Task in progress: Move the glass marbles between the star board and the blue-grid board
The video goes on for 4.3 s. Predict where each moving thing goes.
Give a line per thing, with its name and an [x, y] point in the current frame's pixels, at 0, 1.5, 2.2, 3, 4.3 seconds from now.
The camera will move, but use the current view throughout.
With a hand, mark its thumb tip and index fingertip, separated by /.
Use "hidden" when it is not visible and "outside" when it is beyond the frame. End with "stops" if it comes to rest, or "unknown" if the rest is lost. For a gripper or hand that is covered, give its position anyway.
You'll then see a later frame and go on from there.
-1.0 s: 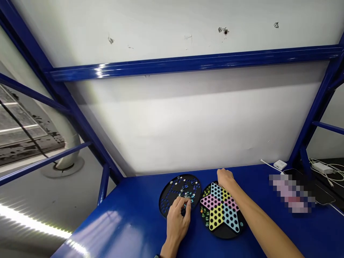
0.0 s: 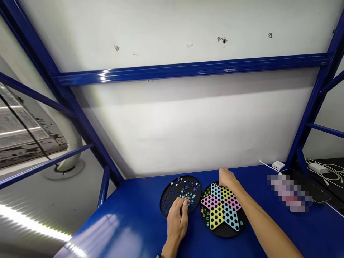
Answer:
right hand: [222, 185]/[220, 181] [217, 182]/[217, 178] [203, 180]/[202, 182] [218, 186]/[215, 188] [220, 182]/[217, 181]

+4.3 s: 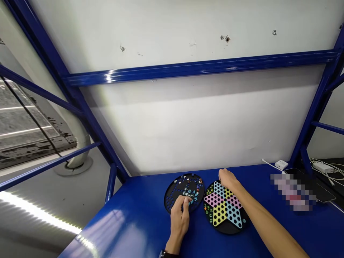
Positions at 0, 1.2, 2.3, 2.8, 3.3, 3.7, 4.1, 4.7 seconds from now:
yellow glass marbles: [210, 190] hidden [229, 178] [227, 180] [226, 182] stops
left hand: [187, 197]/[191, 202] [200, 201]/[202, 202] [203, 190]/[210, 189] [207, 189]/[211, 190] [215, 179]/[216, 177] [210, 184]/[212, 183] [208, 188]/[209, 189] [208, 192]/[208, 191]
right hand: [223, 180]/[220, 179] [214, 193]/[210, 192] [233, 168]/[228, 168] [231, 169]/[226, 171] [227, 172]/[223, 174] stops

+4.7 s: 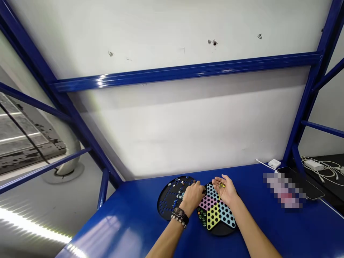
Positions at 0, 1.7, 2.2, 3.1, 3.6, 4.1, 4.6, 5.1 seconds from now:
yellow glass marbles: [222, 185] [220, 187] [222, 187] [217, 195] [201, 195] [184, 195] stops
left hand: [203, 194]/[203, 193] [206, 182]/[208, 181] [200, 189]/[204, 186] [212, 188]/[216, 184] [197, 219]/[201, 215] [198, 220]/[203, 212] [203, 219]/[203, 212] [200, 216]/[203, 211]
right hand: [220, 175]/[217, 176] [220, 176]/[215, 176] [220, 177]/[216, 177] [212, 177]/[213, 185] [179, 185]/[185, 190] [199, 178]/[198, 180] [221, 178]/[220, 184] [221, 178]/[221, 184]

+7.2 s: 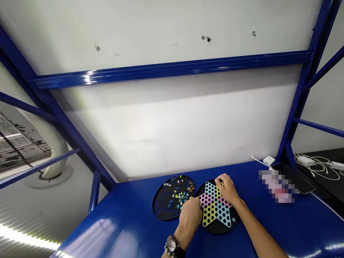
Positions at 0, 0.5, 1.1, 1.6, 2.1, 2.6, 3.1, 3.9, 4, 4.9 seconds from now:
green glass marbles: hidden [210, 187] [223, 185] [223, 186] [217, 192] [219, 189] [205, 193] [180, 198] stops
left hand: [193, 210]/[198, 209] [207, 188]/[209, 183] [198, 216]/[199, 207] [197, 215]/[200, 211] [202, 191]/[203, 189] [199, 215]/[200, 212] [183, 201]/[186, 200] [174, 204]/[176, 203] [177, 204]/[179, 203] [205, 210]/[205, 197]
right hand: [216, 179]/[217, 184] [213, 178]/[206, 186] [222, 177]/[219, 178] [222, 176]/[218, 177] [214, 180]/[209, 186] [213, 180]/[214, 186] [190, 181]/[194, 189] [183, 189]/[182, 185] [195, 186]/[195, 182] [225, 192]/[225, 181]

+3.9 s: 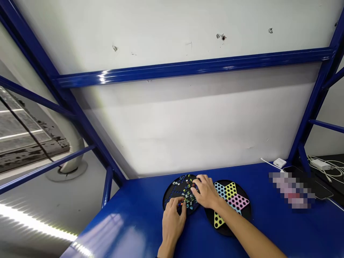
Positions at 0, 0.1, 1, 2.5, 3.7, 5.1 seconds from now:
left hand: [183, 203]/[185, 201] [187, 203]/[188, 201] [215, 210]/[214, 197] [209, 207]/[209, 205] [194, 200]/[197, 195] [196, 193]/[202, 190]
right hand: [192, 188]/[192, 184] [205, 185]/[204, 181] [235, 192]/[233, 181] [235, 192]/[234, 191] stops

